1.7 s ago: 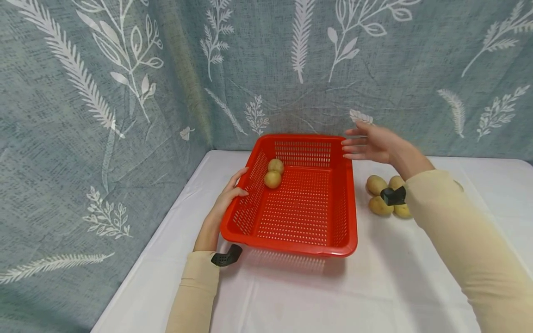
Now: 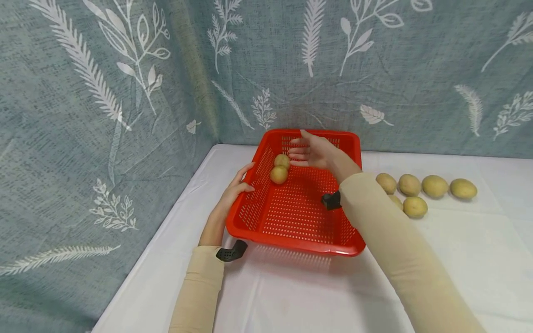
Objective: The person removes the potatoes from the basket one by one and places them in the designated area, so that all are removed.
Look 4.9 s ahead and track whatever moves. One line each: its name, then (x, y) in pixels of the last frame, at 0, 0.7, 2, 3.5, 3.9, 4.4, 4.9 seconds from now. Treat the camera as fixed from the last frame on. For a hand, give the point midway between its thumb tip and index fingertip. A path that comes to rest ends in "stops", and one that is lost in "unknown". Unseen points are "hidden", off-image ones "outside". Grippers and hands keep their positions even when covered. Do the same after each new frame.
right hand: (285, 138) (277, 144) (278, 160) (264, 172) stops

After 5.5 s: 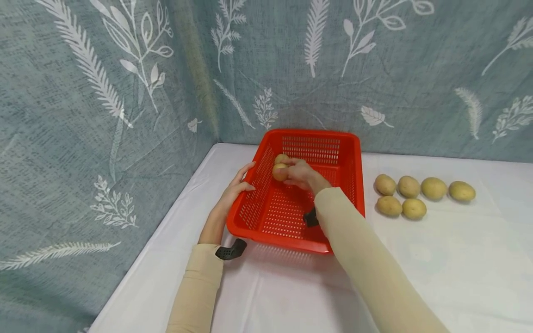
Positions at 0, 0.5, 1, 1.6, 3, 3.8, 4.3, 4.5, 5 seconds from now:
yellow potato: (281, 172) (282, 163) (288, 153) (304, 135) (378, 147) (419, 173) (439, 194) (442, 201) (440, 212)
right hand: (269, 166) (271, 156) (275, 147) (294, 129) (366, 141) (408, 166) (426, 186) (431, 193) (426, 202)

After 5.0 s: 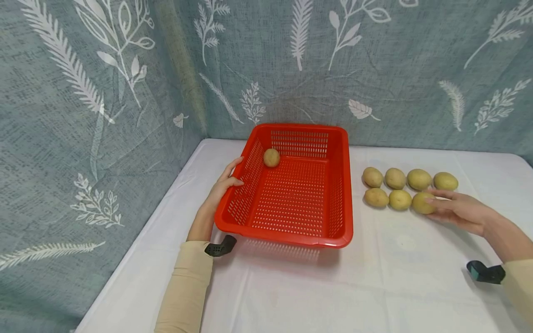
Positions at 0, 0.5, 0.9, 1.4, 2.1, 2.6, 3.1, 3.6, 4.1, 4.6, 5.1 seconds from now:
right hand: (412, 194) (412, 191) (410, 189) (425, 186) (424, 160) (412, 148) (385, 130) (357, 128) (343, 124) (324, 123) (308, 125)

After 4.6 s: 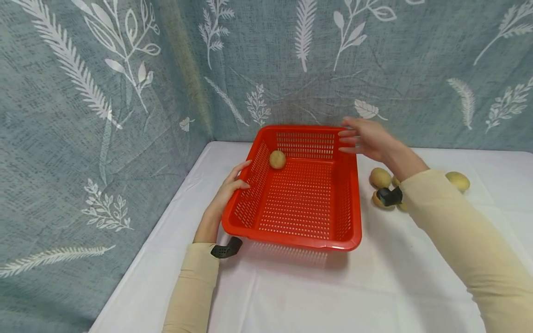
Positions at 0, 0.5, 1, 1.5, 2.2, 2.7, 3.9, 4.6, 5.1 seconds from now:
right hand: (330, 124) (314, 126) (308, 121) (294, 125) (285, 136) (275, 140) (282, 148) (273, 147) (267, 154)

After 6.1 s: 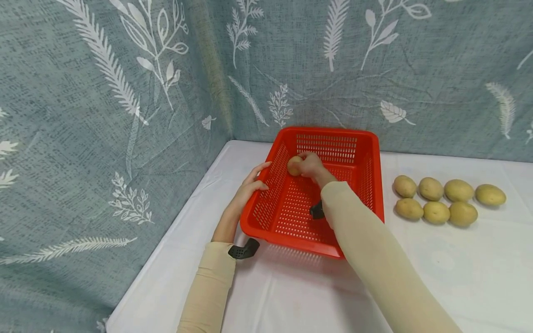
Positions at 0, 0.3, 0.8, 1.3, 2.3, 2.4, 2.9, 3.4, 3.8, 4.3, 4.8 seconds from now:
yellow potato: (296, 166) (296, 165) (298, 165) (305, 160) (317, 147) (318, 146) (326, 140) (341, 136) (355, 136) (367, 140) (383, 145)
right hand: (283, 161) (284, 161) (287, 159) (293, 154) (303, 142) (305, 141) (314, 133) (327, 130) (340, 129) (352, 132) (367, 137)

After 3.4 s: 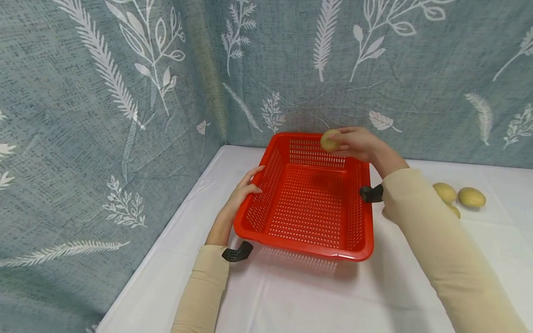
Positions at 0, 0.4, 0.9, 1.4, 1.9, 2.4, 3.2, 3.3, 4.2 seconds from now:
yellow potato: (331, 141) (344, 140) (354, 144) (370, 149) (380, 155) (399, 164) (440, 177) (444, 179) (476, 201)
right hand: (318, 135) (330, 134) (341, 137) (355, 141) (367, 147) (387, 156) (430, 169) (434, 171) (466, 192)

